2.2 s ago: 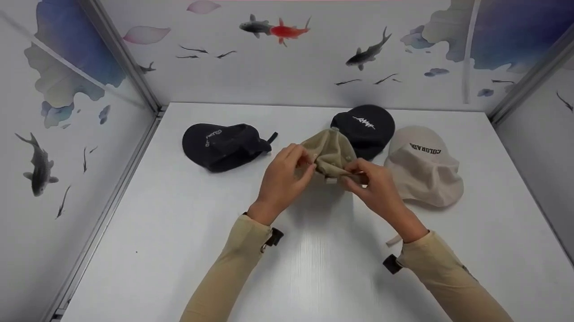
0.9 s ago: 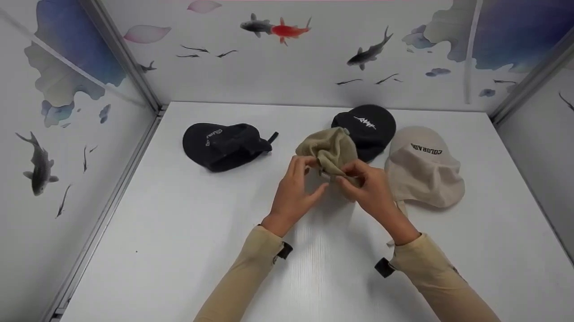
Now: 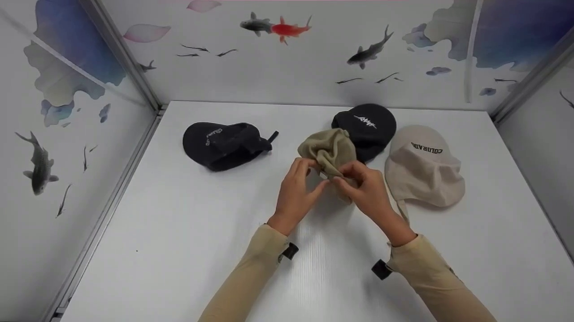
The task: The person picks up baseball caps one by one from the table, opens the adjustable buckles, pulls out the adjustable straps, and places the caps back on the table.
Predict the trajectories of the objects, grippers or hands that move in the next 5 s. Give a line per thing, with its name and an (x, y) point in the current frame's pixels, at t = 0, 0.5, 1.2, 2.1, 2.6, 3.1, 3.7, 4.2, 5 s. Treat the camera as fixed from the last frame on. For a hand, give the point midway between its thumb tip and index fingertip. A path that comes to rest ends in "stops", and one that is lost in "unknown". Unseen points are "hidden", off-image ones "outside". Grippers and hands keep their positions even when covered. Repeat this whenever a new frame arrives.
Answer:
left hand: (328, 175) (327, 177) (326, 177) (320, 174) (324, 176) (323, 175) (324, 176) (321, 177) (313, 177)

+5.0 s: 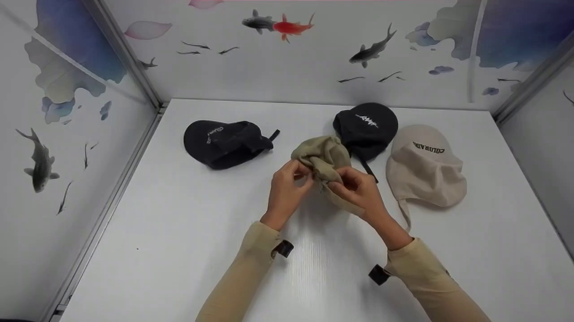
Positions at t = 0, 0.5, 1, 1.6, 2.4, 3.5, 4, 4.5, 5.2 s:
left hand: (314, 176) (308, 175) (314, 176) (311, 175) (304, 173) (295, 169) (295, 168) (311, 172) (316, 174)

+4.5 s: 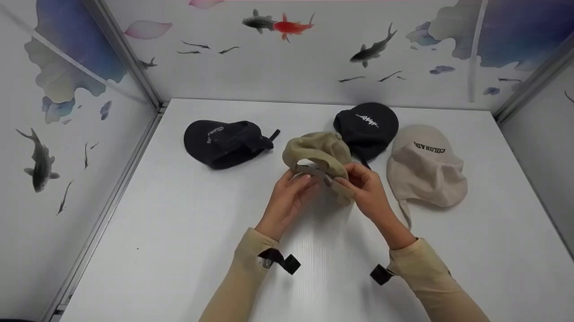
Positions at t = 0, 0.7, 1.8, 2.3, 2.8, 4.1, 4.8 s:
left hand: (312, 172) (317, 174) (306, 172) (307, 172) (318, 176) (309, 176) (321, 221)

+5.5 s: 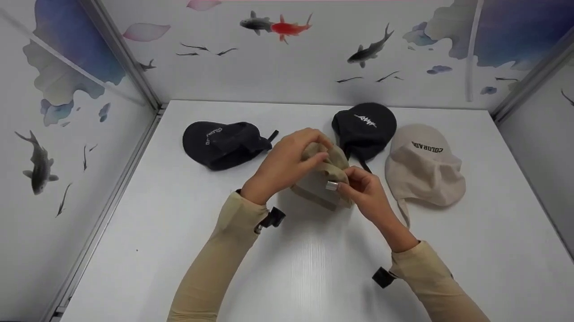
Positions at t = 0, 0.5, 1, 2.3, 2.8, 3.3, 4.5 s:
khaki baseball cap: (321, 172) (319, 179) (308, 186) (296, 150) (294, 136) stops
black cap with bold white logo: (364, 130) (364, 130) (364, 130) (364, 130) (364, 130) (362, 129) (353, 146)
left hand: (333, 154) (326, 158) (318, 157) (304, 141) (303, 141) (304, 147) (317, 157)
right hand: (341, 184) (338, 193) (340, 191) (362, 156) (355, 132) (345, 142) (357, 140)

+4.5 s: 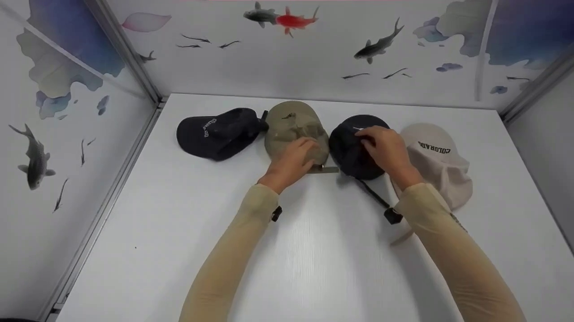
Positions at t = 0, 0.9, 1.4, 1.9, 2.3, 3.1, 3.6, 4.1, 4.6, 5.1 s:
black cap with bold white logo: (360, 147) (358, 165) (359, 171) (360, 172) (354, 171) (344, 169) (340, 169) (346, 171) stops
left hand: (321, 156) (348, 165) (348, 166) (349, 158) (344, 155) (322, 176) (339, 173) (345, 172) (342, 179) (336, 179)
right hand: (363, 139) (363, 140) (367, 148) (369, 177) (364, 183) (359, 175) (353, 177) (354, 183) stops

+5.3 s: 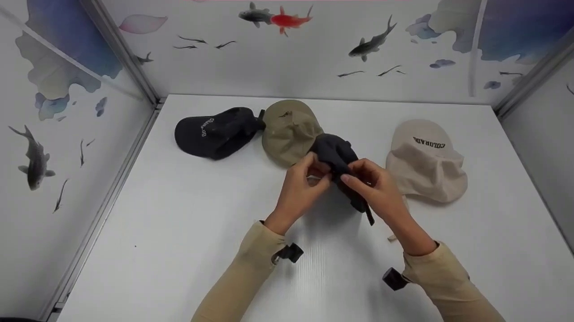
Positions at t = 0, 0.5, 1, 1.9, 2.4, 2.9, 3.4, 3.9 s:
left hand: (332, 174) (336, 176) (337, 177) (326, 175) (327, 178) (334, 181) (323, 179) (313, 176)

